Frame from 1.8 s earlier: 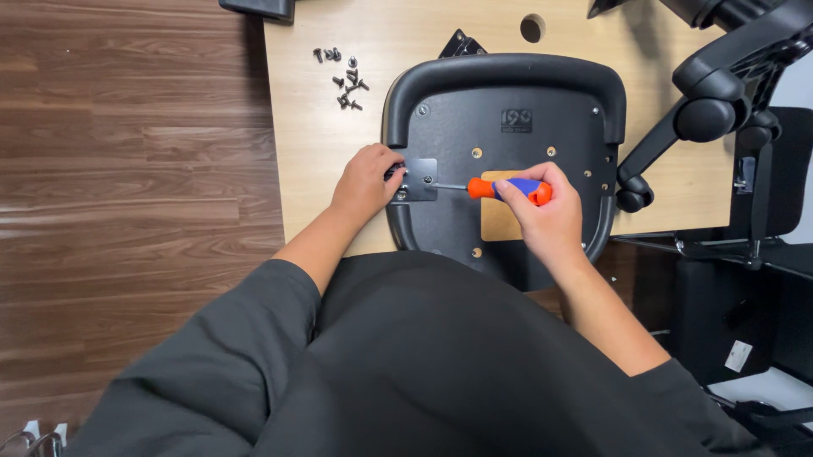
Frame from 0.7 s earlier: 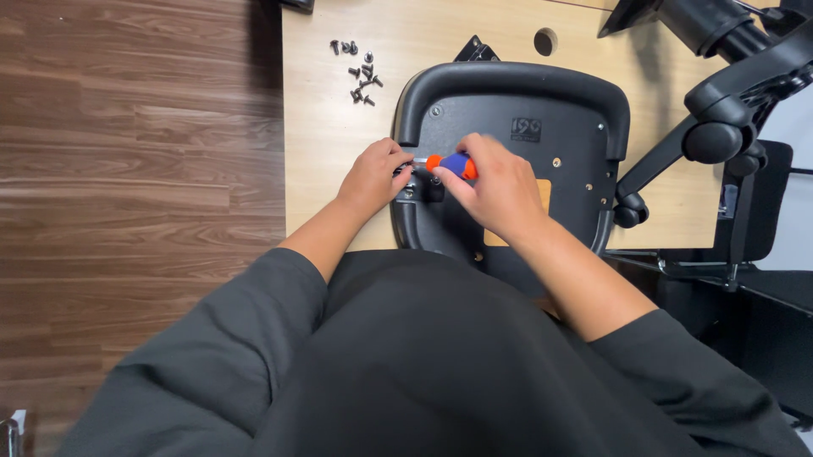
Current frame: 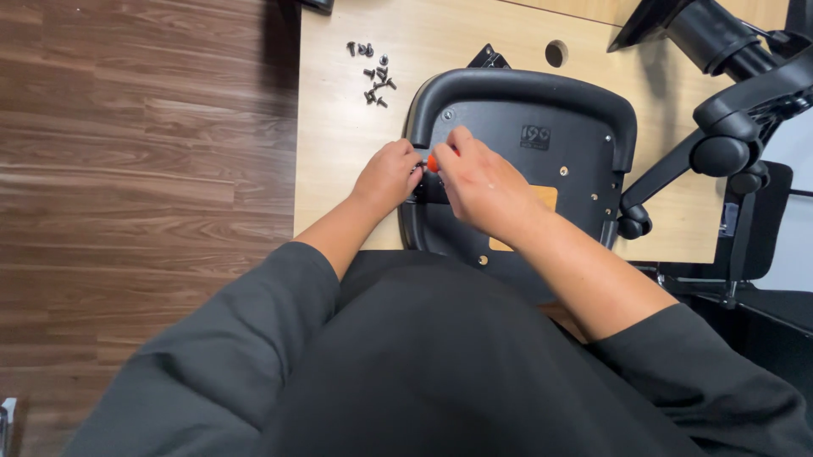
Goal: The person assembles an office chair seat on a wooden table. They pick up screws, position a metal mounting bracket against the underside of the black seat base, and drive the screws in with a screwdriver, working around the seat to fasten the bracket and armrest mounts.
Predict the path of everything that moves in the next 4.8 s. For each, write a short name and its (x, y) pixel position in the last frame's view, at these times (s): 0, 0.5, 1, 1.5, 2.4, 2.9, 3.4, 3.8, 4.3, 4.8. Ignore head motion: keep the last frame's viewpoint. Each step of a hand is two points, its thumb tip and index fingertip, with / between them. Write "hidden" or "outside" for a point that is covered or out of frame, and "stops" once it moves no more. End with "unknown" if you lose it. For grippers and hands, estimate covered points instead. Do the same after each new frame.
orange and blue screwdriver: (433, 163) (440, 161) hidden hidden (423, 142) (428, 155) (436, 146) (428, 153) (434, 152) (437, 148)
left hand: (420, 171)/(418, 164) (420, 177)/(421, 158) (419, 174)/(424, 158) (420, 173)/(418, 155) (434, 157)/(438, 138) (412, 179)/(400, 148) stops
right hand: (444, 177)/(446, 161) (440, 166)/(469, 160) (425, 158)/(441, 153) (428, 170)/(419, 152) (427, 160)/(440, 133) (435, 163)/(436, 148) (433, 140)/(469, 134) (427, 157)/(449, 125) (428, 138)/(460, 132) (435, 148)/(471, 129)

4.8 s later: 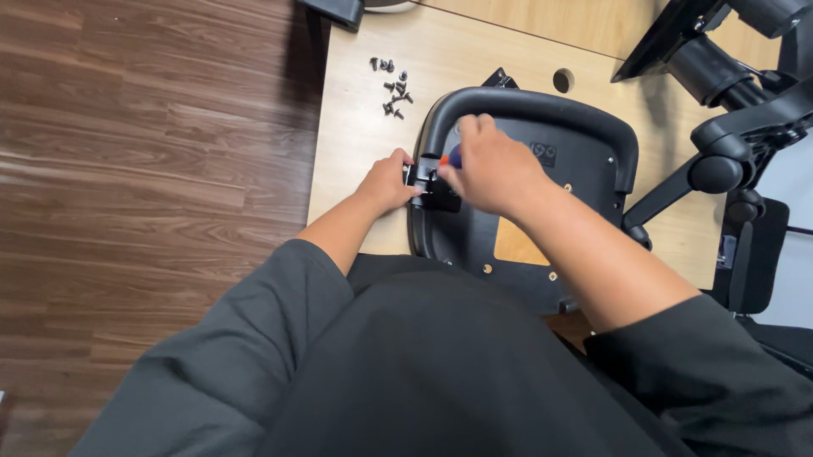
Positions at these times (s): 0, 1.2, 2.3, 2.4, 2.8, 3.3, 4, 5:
orange and blue screwdriver: (447, 161) (443, 164) (445, 160) (440, 169) (453, 164) (465, 160) (476, 160) (474, 168)
small black screw: (431, 175) hidden hidden hidden hidden (454, 146) stops
small black screw: hidden hidden hidden hidden hidden hidden (401, 109) (433, 182)
left hand: (419, 193)/(407, 162) (420, 194)/(408, 164) (420, 196)/(408, 166) (421, 197)/(408, 165) (420, 196)/(409, 169) (402, 102)/(396, 91) (414, 110)/(410, 106) (432, 187)/(432, 178)
right hand: (445, 161)/(480, 145) (437, 170)/(455, 153) (433, 160)/(462, 151) (436, 179)/(460, 158) (433, 165)/(466, 157) (457, 167)/(481, 153) (466, 165)/(490, 152) (468, 171)/(491, 157)

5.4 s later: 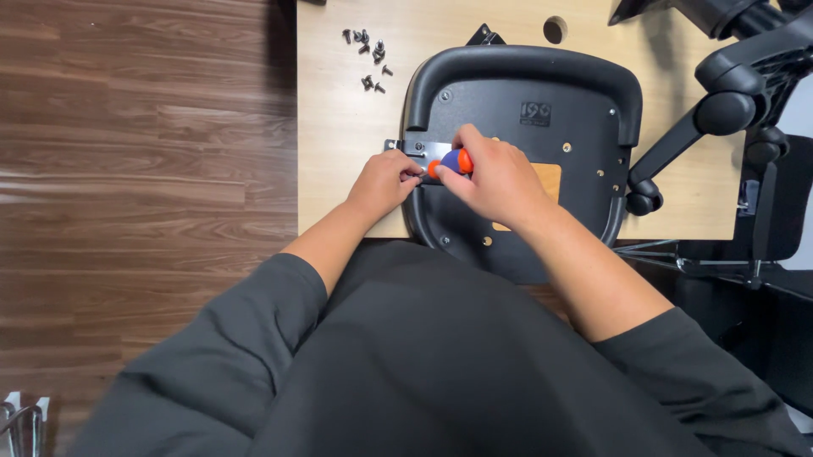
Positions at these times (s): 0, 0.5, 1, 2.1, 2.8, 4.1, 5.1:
orange and blue screwdriver: (446, 165) (436, 176) (435, 173) (415, 171) (411, 170) (421, 166) (420, 168)
left hand: (417, 179)/(419, 171) (418, 180)/(423, 172) (419, 181)/(421, 173) (407, 181)/(418, 170) (420, 183)/(431, 165) (438, 182)/(443, 169) (438, 185)/(433, 169)
right hand: (441, 168)/(462, 148) (456, 190)/(436, 172) (458, 185)/(434, 167) (416, 161)/(437, 155) (410, 178)/(424, 154) (430, 182)/(409, 160) (440, 179)/(432, 164)

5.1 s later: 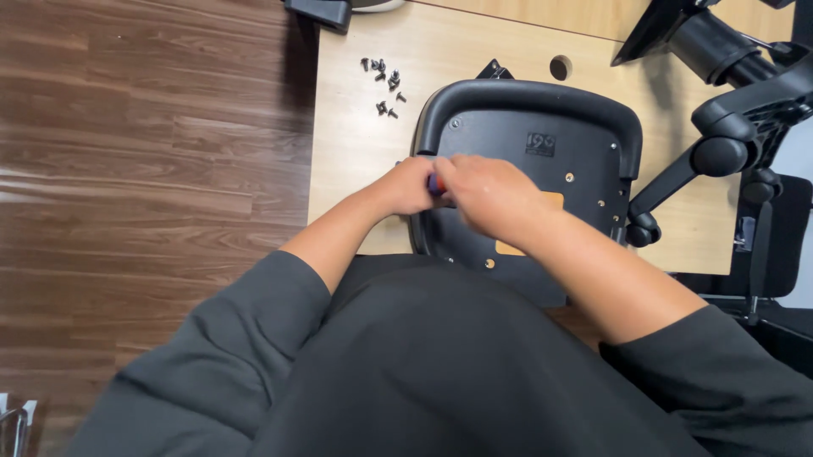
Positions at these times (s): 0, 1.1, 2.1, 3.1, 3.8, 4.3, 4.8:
orange and blue screwdriver: (436, 184) (437, 200) (432, 199) (565, 213) (585, 186) (614, 198) (620, 142)
left hand: (450, 202)/(446, 187) (417, 203)/(415, 158) (411, 210)/(406, 168) (385, 163)/(392, 152) (409, 99)/(414, 90) (405, 87)/(404, 85) (568, 104)/(572, 93)
right hand: (458, 193)/(451, 179) (441, 191)/(455, 178) (452, 210)/(456, 199) (561, 232)/(569, 233) (584, 202)/(585, 202) (612, 207)/(608, 210) (611, 145)/(597, 136)

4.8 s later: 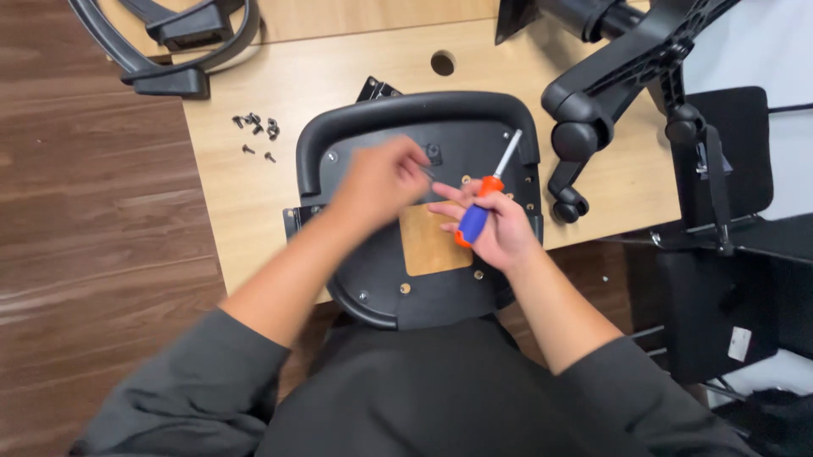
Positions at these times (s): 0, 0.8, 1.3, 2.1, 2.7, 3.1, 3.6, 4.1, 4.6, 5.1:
orange and blue screwdriver: (488, 190) (521, 194) (529, 191) (521, 163) (537, 184) (537, 187) (551, 168) (536, 171) (532, 171) (520, 170)
black metal mounting bracket: (377, 90) (365, 76) (365, 85) (391, 132) (488, 196) (489, 199) (501, 181) (488, 191) stops
left hand: (418, 174)/(420, 161) (348, 68)/(334, 63) (351, 76)/(340, 72) (352, 120)/(346, 112) (458, 177)/(455, 171) (465, 186)/(460, 180) (492, 204)/(487, 183) (477, 186)/(468, 177) (481, 202)/(454, 166) (494, 214)/(487, 174)
right hand: (480, 197)/(465, 189) (506, 154)/(499, 161) (511, 152)/(502, 156) (505, 164)/(501, 172) (515, 192)/(522, 196) (516, 194)/(523, 198) (529, 174)/(539, 178) (519, 185)/(523, 189) (515, 179)/(523, 186) (509, 178)/(512, 180)

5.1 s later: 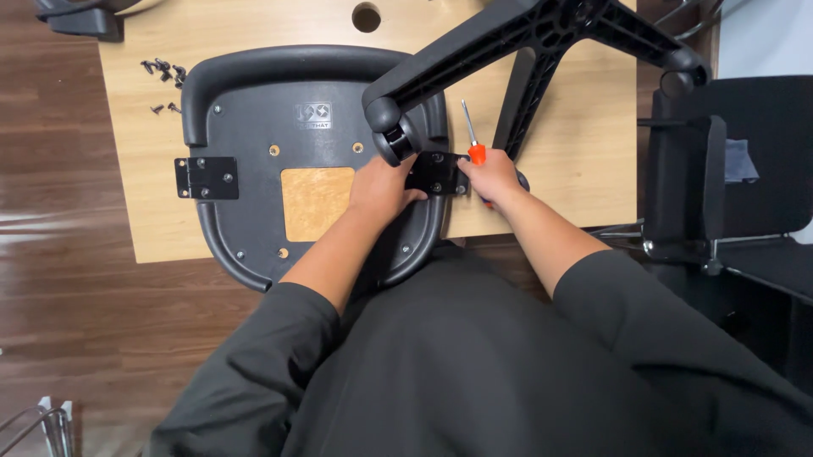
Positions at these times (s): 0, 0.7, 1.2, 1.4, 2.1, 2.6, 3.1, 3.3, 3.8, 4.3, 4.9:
orange and blue screwdriver: (476, 154) (480, 156) (467, 146) (464, 145) (433, 168) (426, 171) (417, 176) (417, 177) (479, 124) (480, 108) (452, 172)
black metal mounting bracket: (438, 174) (436, 174) (431, 178) (431, 178) (414, 185) (410, 183) (406, 183) (405, 182) (438, 180) (440, 180) (412, 183)
right hand: (460, 162)/(468, 165) (468, 168)/(463, 166) (449, 158)/(451, 157) (444, 153)/(450, 162) (421, 175)/(424, 163) (414, 176)/(419, 167) (420, 181)/(422, 167) (420, 183)/(421, 165) (472, 136)/(478, 132) (474, 119)/(486, 110) (428, 183)/(455, 170)

